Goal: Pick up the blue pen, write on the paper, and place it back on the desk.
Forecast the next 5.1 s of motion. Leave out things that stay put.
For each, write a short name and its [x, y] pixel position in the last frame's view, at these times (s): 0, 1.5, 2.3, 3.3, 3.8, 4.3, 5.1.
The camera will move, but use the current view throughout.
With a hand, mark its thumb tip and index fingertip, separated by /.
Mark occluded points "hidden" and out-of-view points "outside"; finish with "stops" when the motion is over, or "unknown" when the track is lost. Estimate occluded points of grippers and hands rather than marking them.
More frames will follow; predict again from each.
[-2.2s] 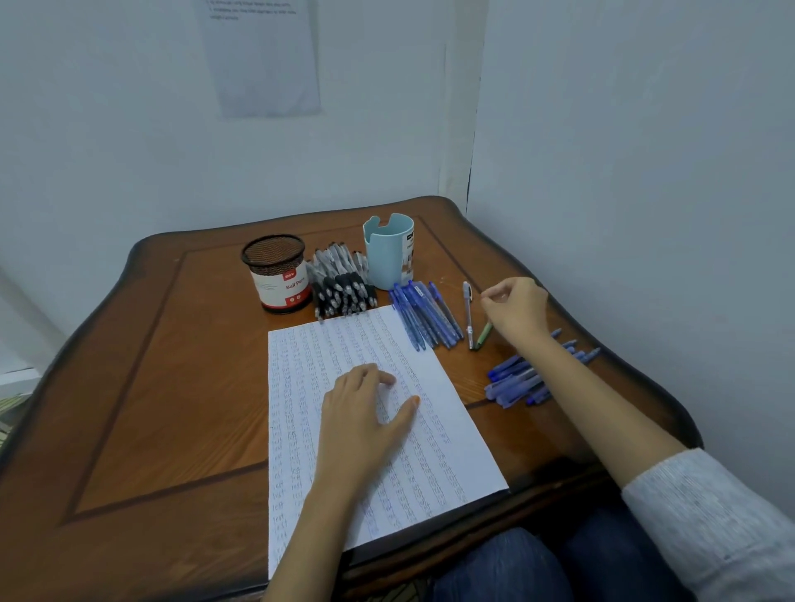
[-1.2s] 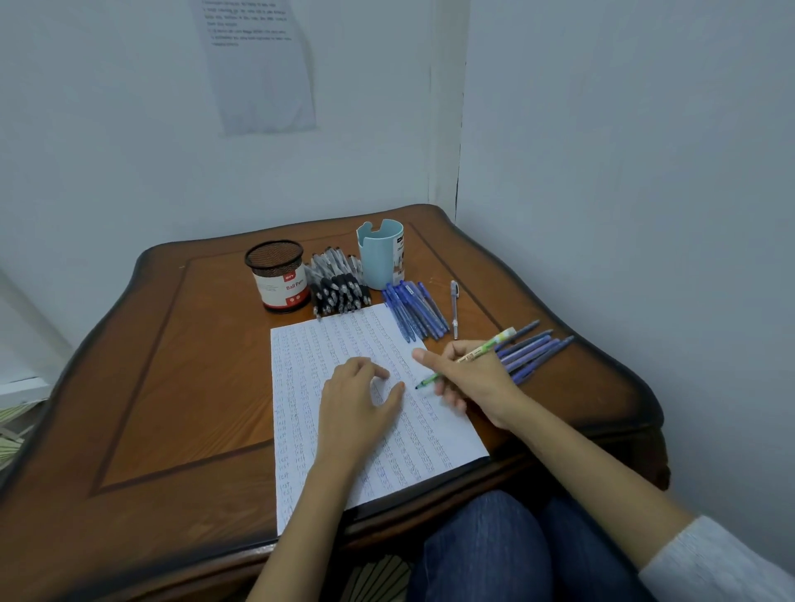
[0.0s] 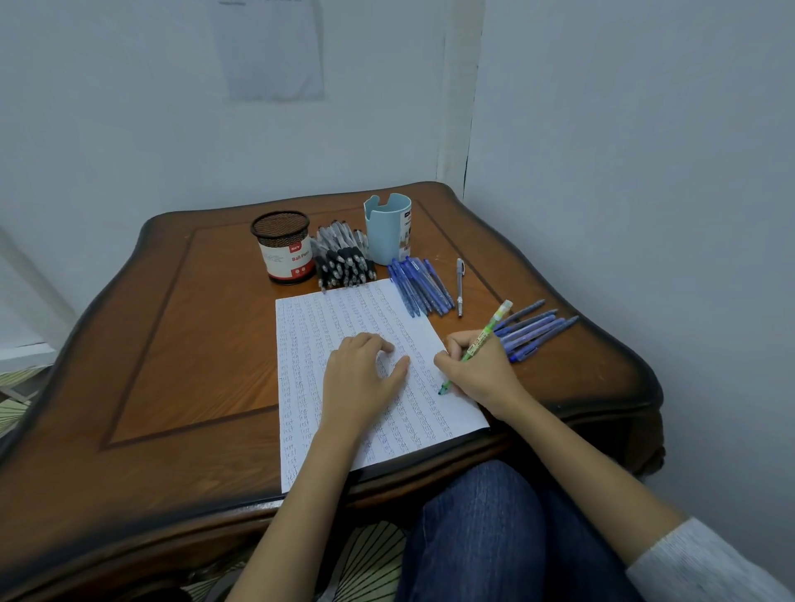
green pen: [476, 346] outside hidden hidden hidden hidden hidden
blue pen: hidden hidden hidden hidden [499, 323] [451, 285] [474, 332]
left hand: [405, 354]/[392, 349] outside outside [395, 349]/[397, 351] [411, 358]/[405, 347] [411, 357]/[406, 344] [408, 356]/[396, 347]
right hand: [443, 357]/[464, 369] outside outside [463, 323]/[457, 323] [489, 321]/[477, 317] [441, 286]/[426, 252] [448, 297]/[412, 304]

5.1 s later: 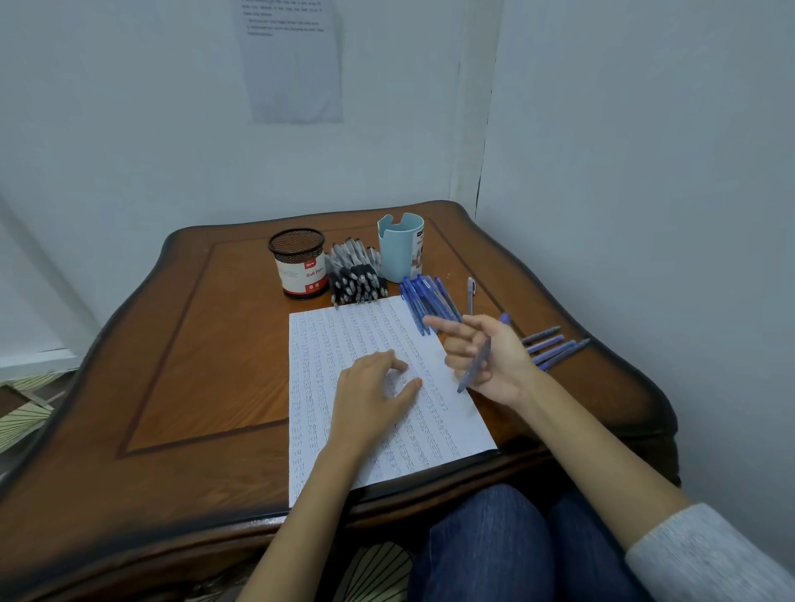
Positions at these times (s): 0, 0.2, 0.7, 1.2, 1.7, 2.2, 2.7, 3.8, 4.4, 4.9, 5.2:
blue pen: [483, 353] [474, 349] [484, 358] [479, 361] [485, 358] [482, 359] [490, 355] [476, 351] [457, 289] [451, 301] [451, 301]
right hand: [459, 316]/[422, 323] [451, 320]/[431, 359] [448, 364]/[472, 385] [449, 375]/[469, 388] [454, 373]/[472, 384] [452, 374]/[469, 386] [453, 363]/[473, 379] [446, 349]/[461, 329] [456, 295]/[456, 285] [459, 298]/[455, 295] [482, 321]/[471, 319]

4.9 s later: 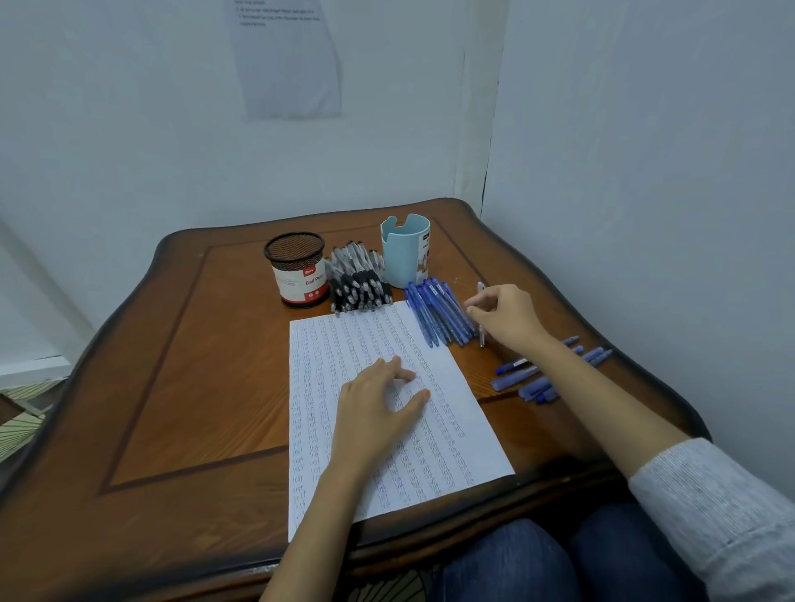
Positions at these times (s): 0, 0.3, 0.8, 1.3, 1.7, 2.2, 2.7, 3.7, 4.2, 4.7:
blue pen with dark grip: [529, 359] [529, 359] [530, 362] [498, 368] [505, 380] [530, 379] [513, 395] [510, 391] [510, 387] [513, 384]
left hand: [426, 387]/[414, 368] [426, 388]/[414, 369] [427, 393]/[413, 377] [428, 393]/[413, 380] [427, 391]/[414, 382] [448, 431]/[412, 373] [452, 450]/[433, 402] stops
right hand: [469, 306]/[465, 303] [495, 333]/[483, 330] [498, 354]/[493, 346] [463, 304]/[460, 279] [469, 333]/[460, 319] [464, 353]/[474, 383] [467, 395]/[489, 413] stops

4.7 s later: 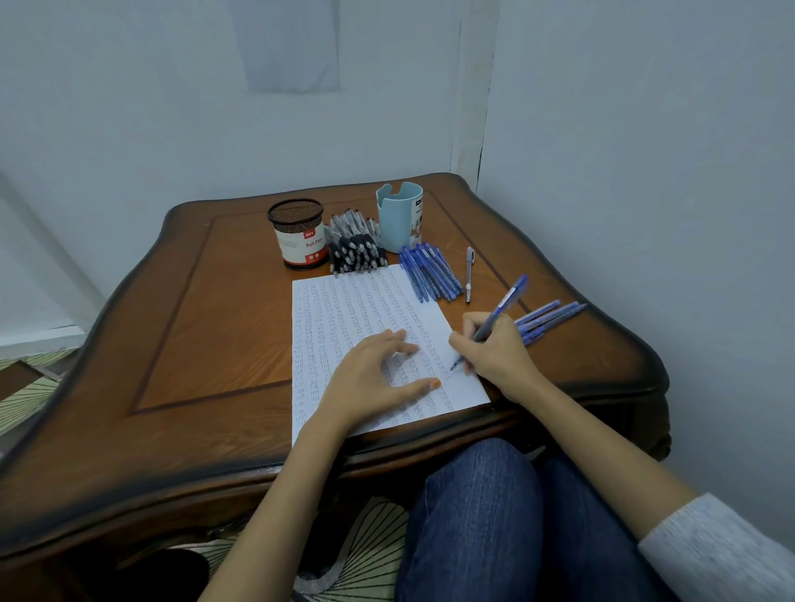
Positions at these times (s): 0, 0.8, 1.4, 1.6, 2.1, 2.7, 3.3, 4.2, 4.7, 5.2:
blue pen with dark grip: [489, 323] [469, 315] [480, 304] [483, 302] [447, 260] [450, 270] [450, 270] hidden hidden hidden
translucent light blue pen: [534, 314] [534, 314] [534, 314] [534, 314] [534, 314] [534, 314] [515, 325] [429, 321] [426, 315] [432, 317]
translucent blue pen cap: hidden hidden hidden hidden [489, 330] [489, 330] [490, 333] [403, 331] [391, 329] [393, 349]
left hand: [436, 382]/[420, 347] [435, 380]/[420, 344] [435, 380]/[419, 346] [428, 369]/[413, 339] [426, 355]/[411, 328] [425, 353]/[410, 328] [427, 357]/[411, 337] [395, 327]/[394, 324] [383, 331]/[379, 325] [418, 339]/[418, 343]
right hand: [452, 336]/[472, 348] [452, 305]/[448, 307] [471, 291]/[465, 304] [473, 291]/[463, 282] [442, 267]/[447, 256] [454, 276]/[448, 272] [484, 333]/[474, 323] [415, 332]/[401, 320] [432, 312]/[442, 315] [419, 319]/[411, 321]

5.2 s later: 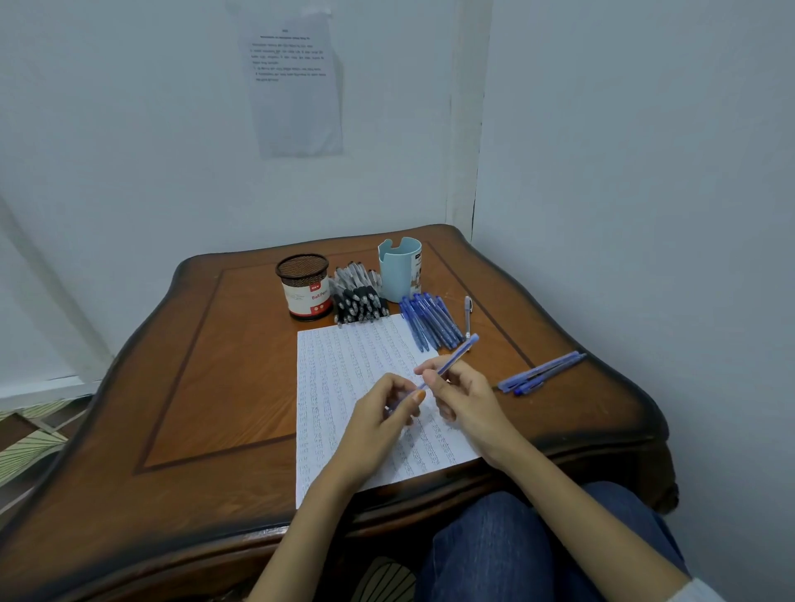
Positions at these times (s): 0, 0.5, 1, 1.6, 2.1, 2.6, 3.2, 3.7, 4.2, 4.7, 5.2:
translucent light blue pen: [436, 372] [434, 375] [481, 372] [485, 377] [482, 384] [484, 384] [487, 383] [485, 381] [484, 380] [482, 381] [498, 368]
left hand: [422, 391]/[422, 394] [422, 383]/[423, 390] [388, 392]/[406, 375] [413, 406]/[413, 380] [420, 419]/[418, 388] [420, 420]/[418, 390] [420, 421]/[418, 391] [421, 422]/[418, 391] [421, 421]/[419, 391] [421, 421]/[419, 393] [411, 404]/[415, 381]
right hand: [423, 371]/[415, 374] [440, 363]/[425, 372] [464, 363]/[468, 364] [440, 388]/[473, 403] [449, 396]/[468, 411] [453, 399]/[469, 411] [455, 399]/[473, 410] [454, 399]/[472, 409] [450, 394]/[470, 408] [452, 400]/[469, 411] [470, 356]/[465, 383]

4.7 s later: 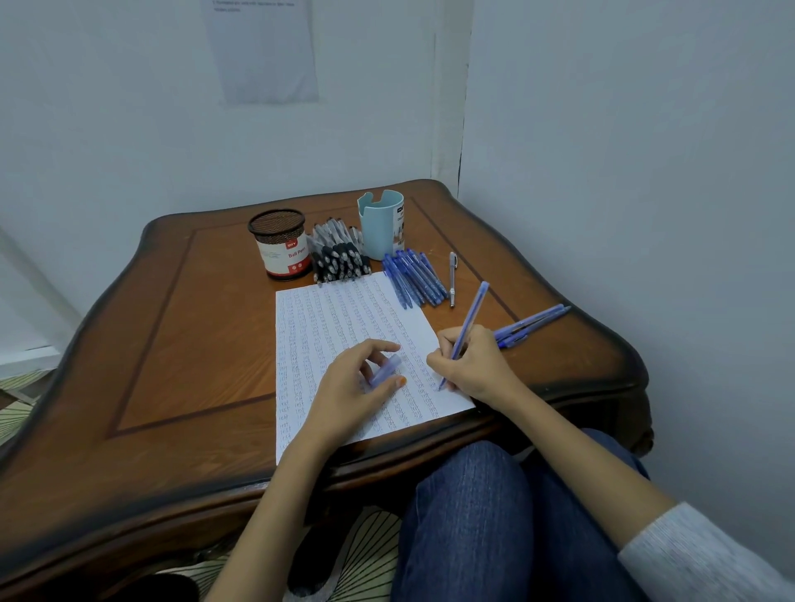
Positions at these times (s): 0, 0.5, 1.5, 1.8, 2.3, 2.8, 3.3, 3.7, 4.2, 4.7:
translucent light blue pen: [465, 334] [480, 320] [423, 319] [426, 318] [389, 337] [434, 264] [432, 270] stops
translucent blue pen cap: [384, 371] [382, 356] [382, 341] [394, 338] [353, 330] [422, 241] [419, 253] stops
translucent light blue pen: [527, 321] [527, 321] [527, 321] [527, 321] [527, 321] [527, 321] [527, 321] [527, 321] [506, 329] [470, 299]
left hand: [403, 376]/[401, 348] [392, 360]/[396, 337] [391, 344]/[395, 334] [385, 344]/[398, 336] [368, 331]/[376, 320] [380, 327]/[370, 310] [380, 327]/[370, 311] [379, 325]/[376, 334] [417, 334]/[416, 330] [411, 334]/[406, 314]
right hand: [435, 355]/[451, 365] [453, 310]/[447, 338] [418, 323]/[413, 321] [411, 327]/[408, 323] [416, 346]/[412, 336] [441, 267]/[441, 266] [446, 267]/[442, 267] [468, 286]/[461, 285] [503, 323]/[496, 320] [448, 301]/[441, 295]

